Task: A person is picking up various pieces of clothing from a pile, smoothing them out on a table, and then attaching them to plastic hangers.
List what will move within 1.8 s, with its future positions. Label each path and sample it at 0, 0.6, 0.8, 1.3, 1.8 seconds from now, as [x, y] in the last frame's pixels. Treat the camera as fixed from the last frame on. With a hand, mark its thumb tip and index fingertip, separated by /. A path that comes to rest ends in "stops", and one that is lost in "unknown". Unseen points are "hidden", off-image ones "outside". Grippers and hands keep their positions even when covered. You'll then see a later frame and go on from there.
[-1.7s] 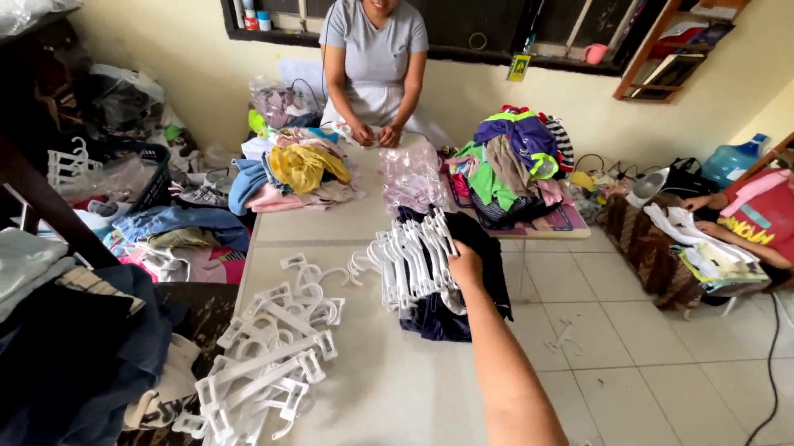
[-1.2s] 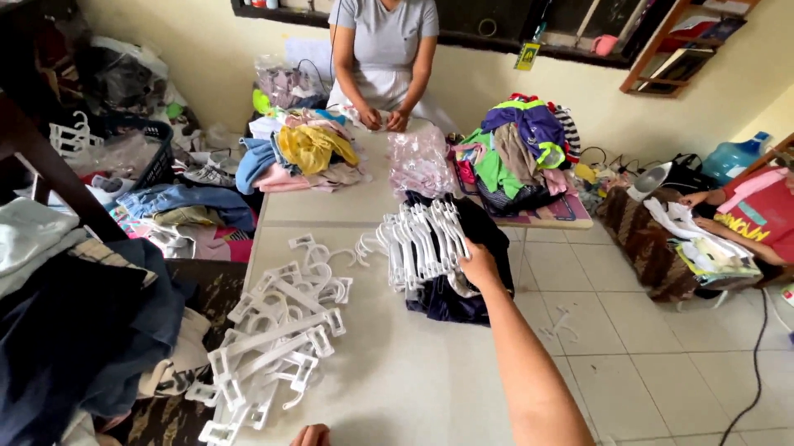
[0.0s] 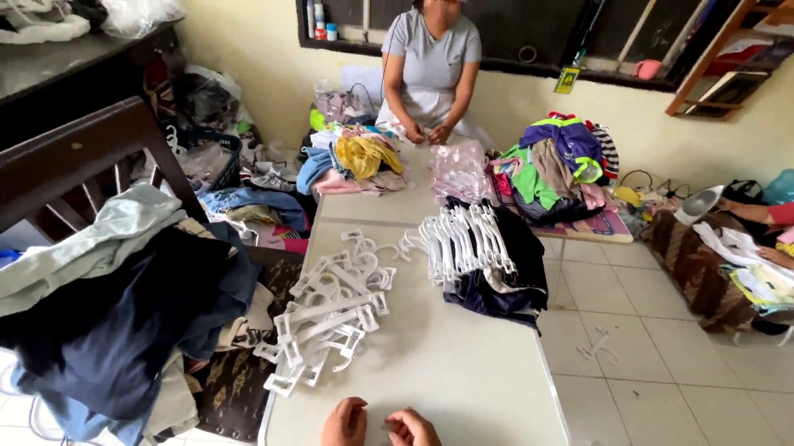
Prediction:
left hand: [364, 411]/[366, 405] [246, 408]/[245, 399] [222, 364]/[216, 354] [211, 326]/[181, 325] [143, 369]/[163, 348]

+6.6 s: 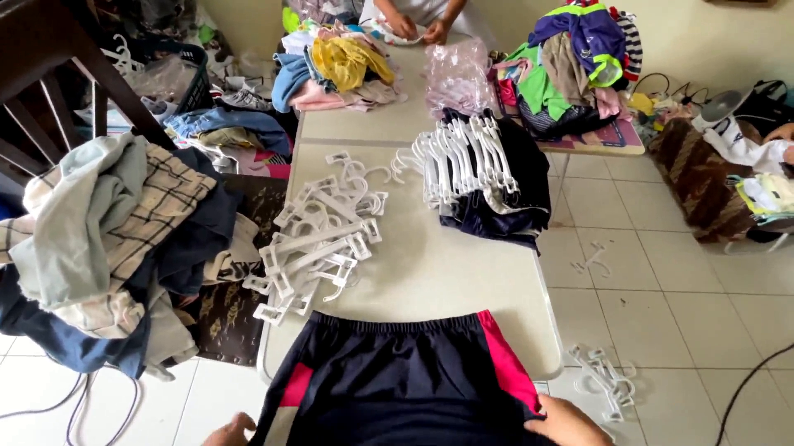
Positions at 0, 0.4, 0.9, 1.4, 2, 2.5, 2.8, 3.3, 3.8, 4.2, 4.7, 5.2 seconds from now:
navy shorts with pink and lime side panels: [403, 384] [390, 386] [382, 380] [387, 377] [405, 370] stops
white plastic clip hanger: [319, 237] [319, 237] [319, 237] [319, 237] [319, 237] [319, 237] [319, 237] [319, 237] [319, 237] [324, 229] [400, 283] [410, 311]
left hand: [242, 445]/[249, 429] [402, 361]/[399, 321] [393, 366]/[381, 325] [391, 370]/[375, 328] [366, 324]/[371, 308] [371, 331]/[365, 311] [370, 331]/[362, 309] [368, 319]/[368, 307] [279, 245]/[288, 219] [283, 245]/[293, 229] [363, 316]/[362, 301] [371, 334]/[363, 305]
right hand: [526, 425]/[538, 417] [404, 337]/[412, 304] [421, 338]/[425, 303] [424, 334]/[429, 299] [453, 316]/[478, 289] [454, 317]/[473, 292] [454, 317]/[472, 293] [455, 317]/[471, 294] [455, 316]/[473, 294] [455, 317]/[472, 294] [454, 315]/[473, 292] [458, 317]/[483, 289]

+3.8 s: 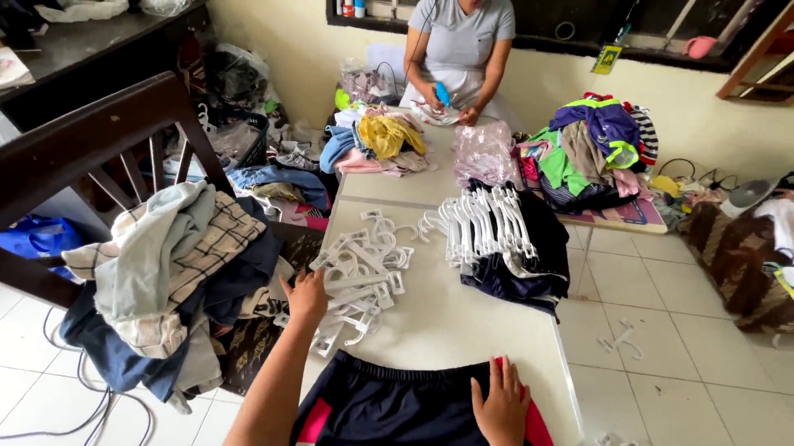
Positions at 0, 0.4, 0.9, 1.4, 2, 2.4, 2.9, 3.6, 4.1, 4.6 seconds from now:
white plastic clip hanger: [351, 281] [354, 279] [420, 336] [428, 367] [428, 376] stops
left hand: [311, 291]/[322, 267] [314, 290]/[325, 277] [382, 366]/[382, 351] [388, 388]/[383, 357] [381, 387]/[388, 371] [382, 387]/[376, 365] [394, 385]/[373, 363] [391, 386]/[372, 364] [388, 383]/[380, 358] [356, 378]/[376, 358]
right hand: [473, 379]/[491, 357] [472, 379]/[491, 358] [472, 377]/[492, 356] [475, 380]/[501, 353] [467, 393]/[475, 360] [474, 383]/[478, 367] [472, 385]/[485, 360] [477, 391]/[476, 365] stops

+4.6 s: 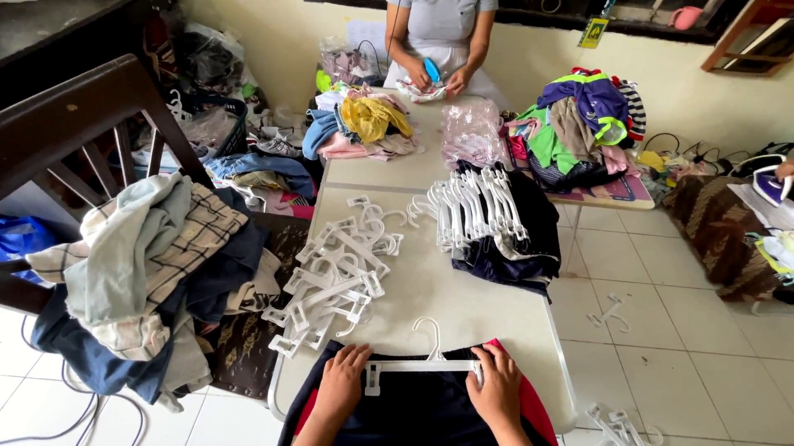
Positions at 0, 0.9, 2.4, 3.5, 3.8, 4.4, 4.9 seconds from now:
navy shorts with pink and lime side panels: [419, 401] [419, 401] [419, 401] [419, 401] [419, 401] [419, 401] [418, 381]
left hand: [351, 371]/[370, 349] [357, 373]/[371, 353] [356, 370]/[364, 348] [358, 373]/[364, 352] [359, 374]/[365, 354] [345, 370]/[341, 350] [338, 366]/[320, 354]
right hand: [473, 373]/[473, 351] [473, 373]/[474, 351] [472, 371]/[473, 350] [473, 373]/[473, 351] [472, 375]/[477, 349] [466, 375]/[477, 346] [481, 370]/[503, 344]

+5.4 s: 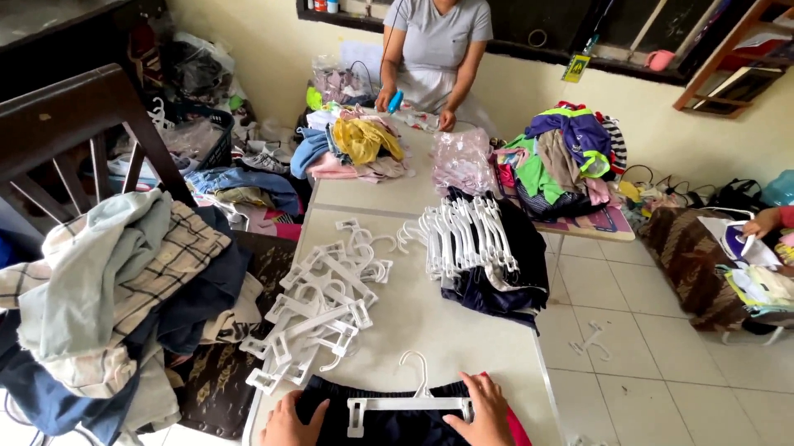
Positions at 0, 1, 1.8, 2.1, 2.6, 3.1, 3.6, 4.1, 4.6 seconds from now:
navy shorts with pink and lime side panels: [399, 421] outside [405, 435] outside [400, 433] [403, 433] stops
white plastic clip hanger: [409, 403] [412, 397] [495, 343] [483, 407] [404, 420] [415, 415] [408, 418] stops
left hand: [327, 400]/[300, 397] [326, 396]/[301, 393] [324, 397]/[337, 382] outside/[335, 436] [354, 440]/[365, 420] [348, 427]/[353, 413] [341, 427]/[347, 436] [339, 432]/[353, 437] [364, 423]/[346, 440]
right hand: [446, 417]/[460, 374] [461, 399]/[457, 395] [502, 369]/[513, 368] [504, 436]/[509, 430] [439, 440]/[441, 413] [453, 435]/[453, 412] [444, 433]/[441, 419] stops

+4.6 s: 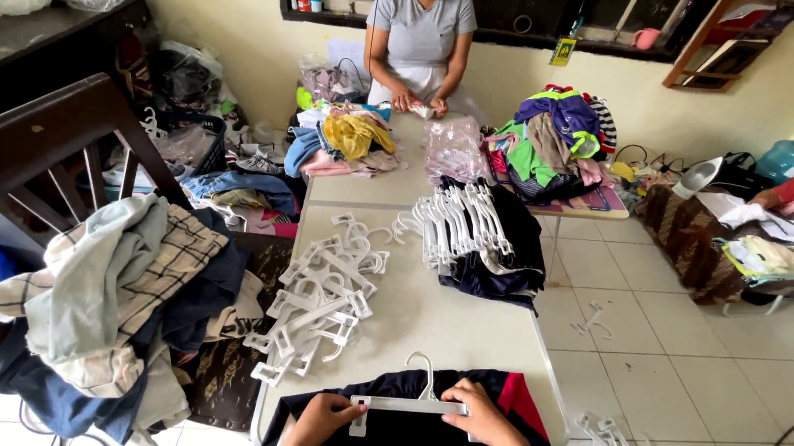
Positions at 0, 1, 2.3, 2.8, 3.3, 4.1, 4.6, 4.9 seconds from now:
navy shorts with pink and lime side panels: [404, 419] [403, 432] [409, 428] [405, 433] outside [397, 439] [405, 431] [409, 440]
white plastic clip hanger: [412, 405] [420, 416] [415, 421] [433, 398] [416, 398] [421, 398] [408, 376] [410, 374]
left hand: [367, 407]/[351, 424] [366, 413]/[351, 425] [357, 401]/[341, 424] [354, 423]/[353, 407] [350, 417]/[348, 408] [348, 413]/[348, 409] [343, 402]/[344, 399] [347, 406]/[348, 390]
right hand: [444, 418]/[440, 403] [361, 400]/[370, 415] [354, 409]/[360, 408] [371, 403]/[375, 397] [360, 410]/[366, 411] [361, 413]/[371, 416] [368, 417]/[364, 402] [373, 414]/[374, 393]

